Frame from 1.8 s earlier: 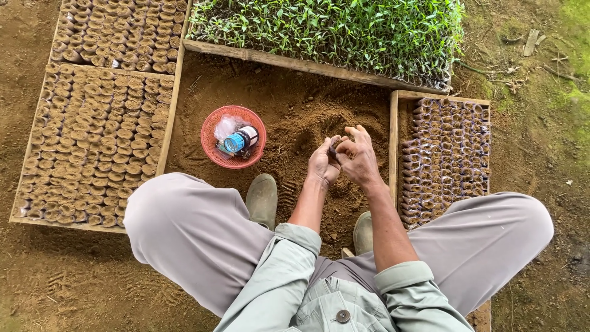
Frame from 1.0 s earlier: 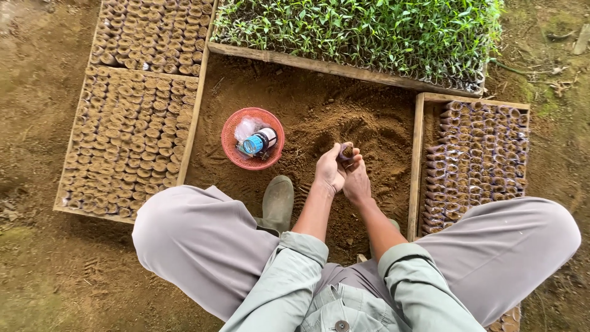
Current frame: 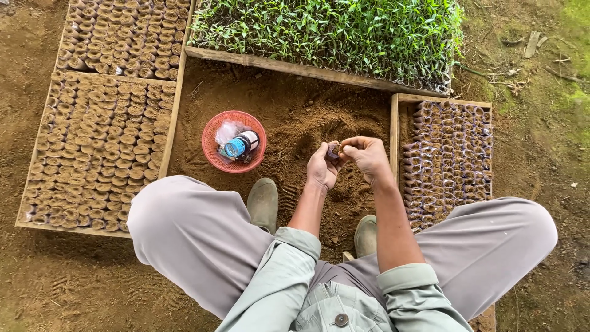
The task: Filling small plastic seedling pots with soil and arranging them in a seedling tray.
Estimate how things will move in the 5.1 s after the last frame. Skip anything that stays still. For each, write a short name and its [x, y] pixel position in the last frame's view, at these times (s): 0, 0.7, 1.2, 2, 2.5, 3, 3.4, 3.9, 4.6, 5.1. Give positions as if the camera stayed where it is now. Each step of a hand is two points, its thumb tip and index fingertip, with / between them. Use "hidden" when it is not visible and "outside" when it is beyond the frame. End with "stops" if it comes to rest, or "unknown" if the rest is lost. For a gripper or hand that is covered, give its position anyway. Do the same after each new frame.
small plastic seedling pot: [333, 150] [335, 151] [335, 150] [327, 148] [331, 148] [333, 152] [337, 152] [339, 153] [347, 156] [359, 161]
left hand: [322, 142]/[333, 142] [323, 144]/[335, 145] [324, 139]/[339, 140] [313, 140]/[329, 139] [316, 139]/[332, 139] [320, 142]/[333, 143] [326, 143]/[339, 147] [331, 144]/[339, 142] [340, 146]/[351, 147] [349, 151]/[361, 154]
right hand: [345, 147]/[344, 142] [340, 149]/[336, 143] [333, 153]/[339, 142] [333, 190]/[338, 183] [356, 152]/[356, 148] [341, 147]/[330, 144] [342, 147]/[342, 146] [340, 146]/[344, 139] [350, 148]/[352, 145] [363, 153]/[365, 153]

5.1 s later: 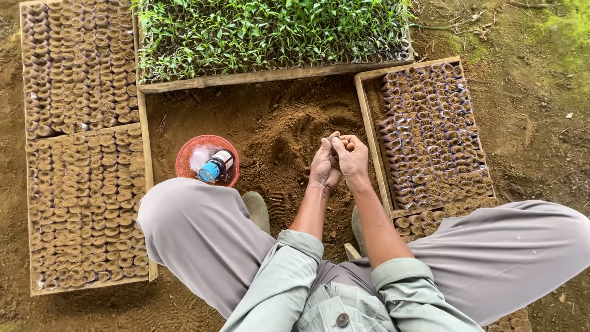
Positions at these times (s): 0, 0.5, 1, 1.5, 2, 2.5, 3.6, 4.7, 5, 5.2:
small plastic seedling pot: [335, 148] [341, 147] [343, 149] [348, 154] [377, 121] [366, 120] stops
left hand: [323, 140]/[337, 139] [327, 139]/[342, 140] [328, 137]/[346, 142] [345, 138]/[352, 149] [353, 129]/[350, 126] [361, 126]/[366, 117] [351, 127]/[354, 112] [248, 163]/[249, 160] [217, 161]/[219, 159] [213, 163]/[214, 161]
right hand: [335, 139]/[338, 138] [341, 138]/[343, 140] [356, 138]/[358, 131] [354, 148]/[350, 146] [382, 120]/[380, 118] [370, 122]/[368, 122] [374, 116]/[374, 115] [258, 146]/[259, 145] [211, 134]/[211, 133] [186, 141]/[187, 138]

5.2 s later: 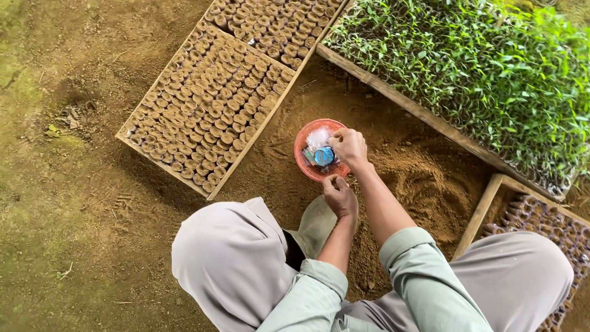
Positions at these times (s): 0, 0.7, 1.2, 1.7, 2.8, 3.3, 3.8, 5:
small plastic seedling pot: hidden hidden [330, 135] [350, 146] [424, 228] [434, 252] [433, 253] [439, 254]
left hand: [338, 179]/[340, 177] [335, 177]/[336, 173] [335, 177]/[335, 173] [342, 171]/[344, 172] [424, 231]/[418, 216] [430, 240]/[437, 229] [431, 241]/[439, 237] [435, 261]/[435, 262]
right hand: [330, 142]/[331, 138] [330, 135]/[329, 136] [332, 132]/[331, 131] [358, 145]/[357, 142] [435, 233]/[434, 232] [445, 253]/[444, 248] [437, 252]/[436, 251] [445, 253]/[441, 251]

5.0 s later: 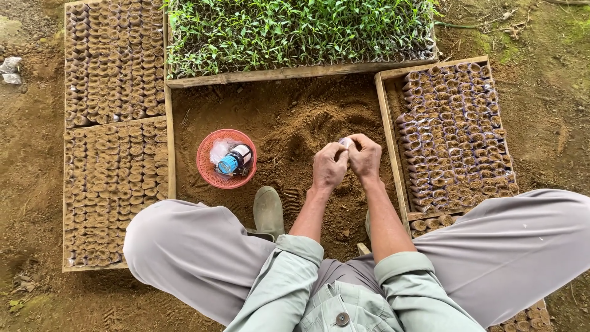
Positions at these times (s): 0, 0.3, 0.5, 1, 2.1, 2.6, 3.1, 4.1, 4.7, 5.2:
small plastic seedling pot: [345, 144] [343, 144] [342, 145] [339, 144] [334, 147] [334, 147] [318, 151] [308, 148] stops
left hand: [346, 151]/[347, 152] [335, 142]/[335, 138] [336, 142]/[338, 145] [332, 142]/[335, 145] [326, 137]/[330, 142] [327, 136]/[332, 146] [309, 141]/[314, 144] [297, 141]/[304, 139] stops
right hand: [348, 140]/[345, 141] [343, 140]/[343, 143] [339, 142]/[340, 143] [336, 140]/[338, 142] [336, 142]/[339, 143] [333, 144]/[340, 142] [340, 144]/[345, 138] [338, 138]/[335, 134] [316, 142]/[313, 139] [319, 145]/[313, 141]

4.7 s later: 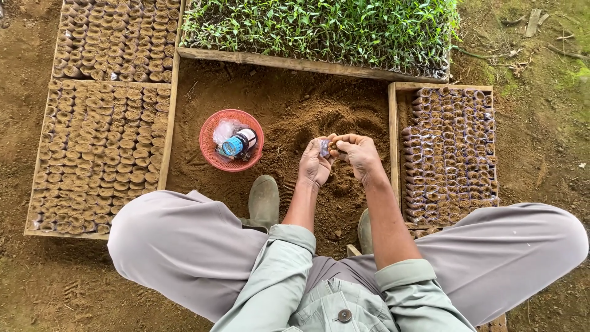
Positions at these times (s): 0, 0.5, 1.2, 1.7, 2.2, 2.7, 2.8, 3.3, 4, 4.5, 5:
small plastic seedling pot: [324, 148] [325, 147] [325, 147] [326, 148] [329, 151] [337, 149] [331, 150] [329, 151] [329, 155] [323, 144] [324, 144]
left hand: [315, 137]/[322, 136] [315, 137]/[322, 136] [316, 136]/[323, 136] [316, 138]/[322, 137] [328, 142]/[330, 142] [331, 140]/[335, 137] [321, 139]/[332, 136] [319, 139]/[329, 136] [321, 144]/[330, 144] [309, 139]/[325, 135] [308, 139]/[322, 134]
right hand: [337, 142]/[334, 139] [339, 146]/[333, 141] [341, 150]/[333, 140] [338, 148]/[334, 142] [336, 146]/[336, 146] [343, 137]/[342, 138] [349, 145]/[347, 138] [340, 156]/[332, 148] [337, 146]/[334, 143] [330, 178]/[337, 163] [347, 160]/[346, 159]

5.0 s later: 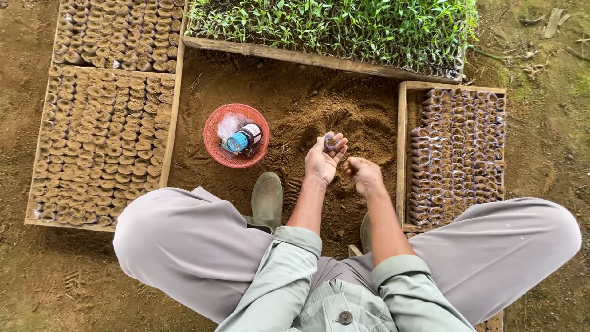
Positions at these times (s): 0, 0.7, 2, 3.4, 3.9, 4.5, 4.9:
left hand: [315, 136]/[330, 132] [322, 137]/[334, 134] [326, 139]/[334, 139] [320, 139]/[329, 131] [325, 141]/[333, 134] stops
right hand: [353, 160]/[352, 158] [348, 138]/[343, 136] [340, 152]/[337, 147] [340, 172]/[341, 168] [354, 142]/[351, 136] [349, 146]/[341, 142] [350, 142]/[341, 137]

